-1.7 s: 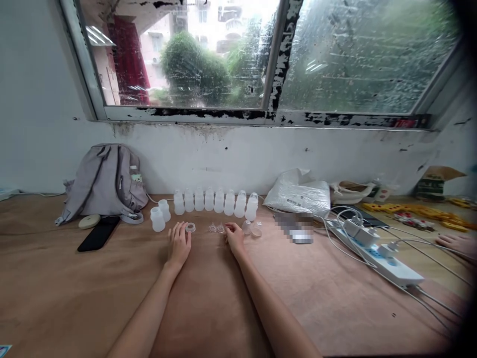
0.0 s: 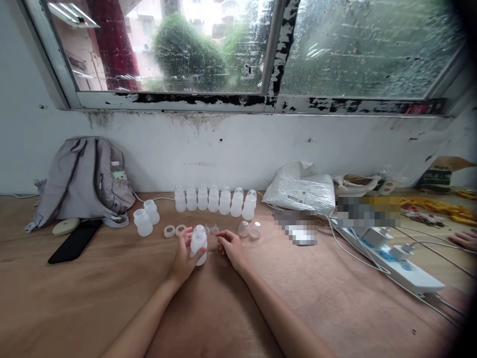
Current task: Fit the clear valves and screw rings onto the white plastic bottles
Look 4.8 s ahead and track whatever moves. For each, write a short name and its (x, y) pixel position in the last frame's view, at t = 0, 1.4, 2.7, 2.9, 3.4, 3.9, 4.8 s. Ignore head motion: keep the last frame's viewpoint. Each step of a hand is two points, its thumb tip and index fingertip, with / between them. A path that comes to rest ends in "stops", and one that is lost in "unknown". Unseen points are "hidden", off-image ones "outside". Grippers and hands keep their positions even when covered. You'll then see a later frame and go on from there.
white plastic bottle: (199, 250) (199, 270) (203, 268) (204, 267) (211, 279) (210, 282) (204, 273)
clear dome cap: (200, 233) (224, 231) (234, 229) stops
clear nipple valve: hidden (218, 238) (207, 234) (207, 233) (218, 245) (219, 241) (216, 239)
left hand: (203, 246)/(192, 229) (203, 248)/(219, 263) (203, 246)/(216, 251) (204, 248)/(215, 251) (223, 275)/(221, 264) (218, 274)/(223, 274) (206, 251)/(222, 258)
right hand: (219, 238)/(216, 237) (230, 228)/(221, 231) (236, 230)/(233, 221) (236, 228)/(233, 219) (206, 246)/(209, 250) (209, 248)/(212, 251) (219, 234)/(216, 242)

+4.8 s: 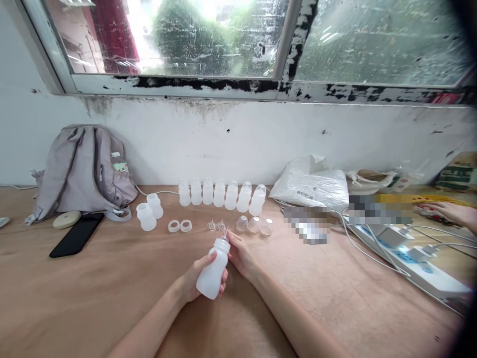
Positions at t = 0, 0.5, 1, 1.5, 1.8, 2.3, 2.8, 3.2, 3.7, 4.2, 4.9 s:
white plastic bottle: (212, 271) (213, 272) (209, 264) (197, 241) (181, 214) (169, 197) stops
white screw ring: (222, 246) (222, 246) (229, 236) (226, 240) (224, 242) (222, 247) (222, 246) (222, 248) (222, 249) (219, 241) (216, 239)
clear nipple valve: (225, 237) (226, 236) (235, 232) (231, 236) (229, 238) (227, 241) (227, 241) (226, 243) (227, 244) (223, 240) (221, 237)
left hand: (215, 249)/(231, 256) (214, 246)/(229, 258) (213, 247)/(218, 246) (199, 243)/(196, 231) (184, 214)/(177, 210) (174, 194)/(167, 193) (175, 195)/(164, 182) (161, 200)/(152, 192) (160, 197)/(151, 185) (224, 249)/(223, 235) (223, 246)/(222, 233)
right hand: (229, 231)/(225, 240) (231, 233)/(225, 234) (239, 227)/(234, 226) (235, 232)/(229, 230) (233, 233)/(227, 231) (229, 235)/(224, 235) (229, 235)/(223, 235) (227, 236)/(223, 237) stops

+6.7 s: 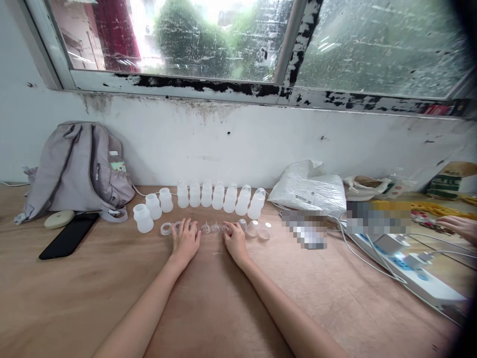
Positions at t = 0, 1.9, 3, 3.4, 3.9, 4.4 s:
white plastic bottle: (183, 198) (199, 244) (215, 276) (214, 274) (208, 265) (209, 264)
clear dome cap: (183, 185) (203, 234) (234, 244) (264, 228) (270, 236) (268, 237)
white screw ring: hidden hidden (230, 251) (225, 248) (214, 240) (215, 240)
clear nipple valve: hidden hidden hidden (229, 238) (215, 231) (216, 230)
left hand: (198, 231)/(198, 224) (206, 244)/(196, 225) (216, 257)/(235, 266) (213, 257)/(230, 260) (209, 250)/(221, 250) (211, 251)/(221, 252)
right hand: (227, 230)/(222, 222) (237, 237)/(236, 229) (240, 236)/(228, 232) (262, 225)/(260, 222) (266, 233)/(272, 228) (264, 234)/(274, 227)

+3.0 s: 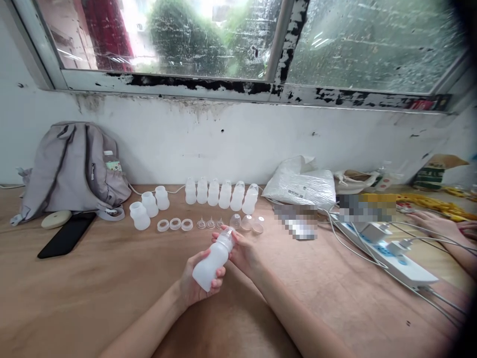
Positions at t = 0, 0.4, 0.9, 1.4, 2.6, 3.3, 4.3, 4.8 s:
white plastic bottle: (209, 267) (209, 266) (203, 258) (204, 256) (215, 282) (206, 270) (211, 270) (210, 268)
clear dome cap: (227, 237) (257, 221) (263, 230) (262, 231) (262, 235) stops
white screw ring: (224, 244) (219, 241) (208, 234) (209, 234) (228, 253) (221, 245) stops
clear nipple valve: hidden (222, 232) (210, 225) (211, 225) (233, 245) (225, 238) stops
left hand: (210, 249)/(229, 257) (208, 250)/(224, 252) (203, 243)/(216, 243) (206, 244)/(216, 245) (220, 271)/(230, 273) (204, 251)/(223, 265) (212, 256)/(228, 260) (209, 252)/(224, 263)
right hand: (233, 230)/(222, 226) (254, 218)/(252, 216) (259, 227)/(265, 222) (257, 227)/(267, 221) (222, 244)/(229, 255) (224, 241)/(219, 238) (229, 236)/(226, 238) (231, 237)/(226, 232)

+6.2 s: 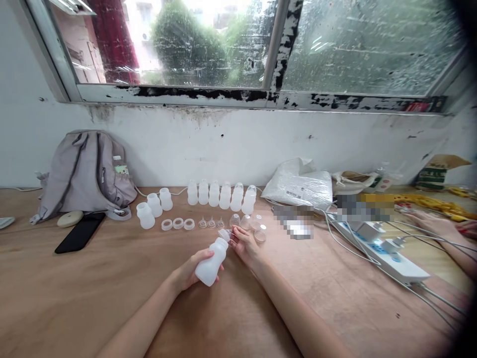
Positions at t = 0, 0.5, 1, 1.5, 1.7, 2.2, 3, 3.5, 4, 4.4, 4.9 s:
white plastic bottle: (212, 263) (198, 237) (199, 234) (183, 197) (180, 197) stops
white screw ring: (224, 235) (226, 238) (224, 241) (223, 242) (222, 241) (220, 240) (212, 243) (186, 239) (173, 237) (165, 235) (164, 235)
clear nipple valve: (230, 231) (230, 232) (228, 236) (226, 238) (224, 237) (223, 236) (216, 240) (191, 237) (205, 227) stops
left hand: (214, 249)/(222, 254) (204, 243)/(198, 226) (199, 241)/(199, 227) (181, 198)/(178, 191) (180, 196)/(178, 191) (179, 195)/(178, 191) (212, 254)/(214, 237) (192, 246)/(190, 235) (178, 238)/(176, 234) (169, 236)/(165, 232) (169, 234)/(167, 229)
right hand: (235, 229)/(233, 227) (235, 229)/(233, 227) (231, 232)/(229, 231) (225, 234)/(225, 235) (221, 238)/(221, 234) (221, 237)/(220, 234) (216, 241)/(215, 241) (196, 238)/(192, 236) (206, 228)/(205, 227) (203, 235)/(201, 229) (204, 231)/(203, 227)

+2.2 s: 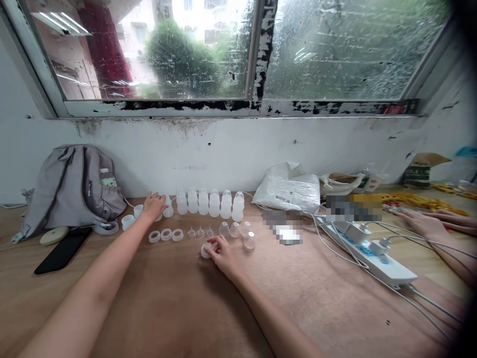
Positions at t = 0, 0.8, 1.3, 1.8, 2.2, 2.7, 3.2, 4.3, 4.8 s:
white screw ring: (206, 251) (198, 255) (172, 252) (158, 251) (151, 248) (150, 248) hidden (147, 249) (147, 249)
clear nipple valve: (210, 247) (204, 251) (179, 249) (194, 237) (191, 243) stops
left hand: (167, 205)/(166, 201) (198, 266)/(200, 248) (178, 259)/(176, 247) (164, 251)/(162, 246) (156, 248)/(152, 245) (156, 246)/(153, 242) (166, 248)/(166, 246) (181, 260)/(182, 251) (180, 260)/(182, 251)
right hand: (207, 247)/(207, 245) (202, 252)/(202, 251) (182, 249)/(179, 248) (194, 238)/(192, 238) (191, 246)/(189, 240) (192, 242)/(191, 238) (196, 241)/(192, 236) (185, 202)/(180, 188) (178, 199)/(181, 191)

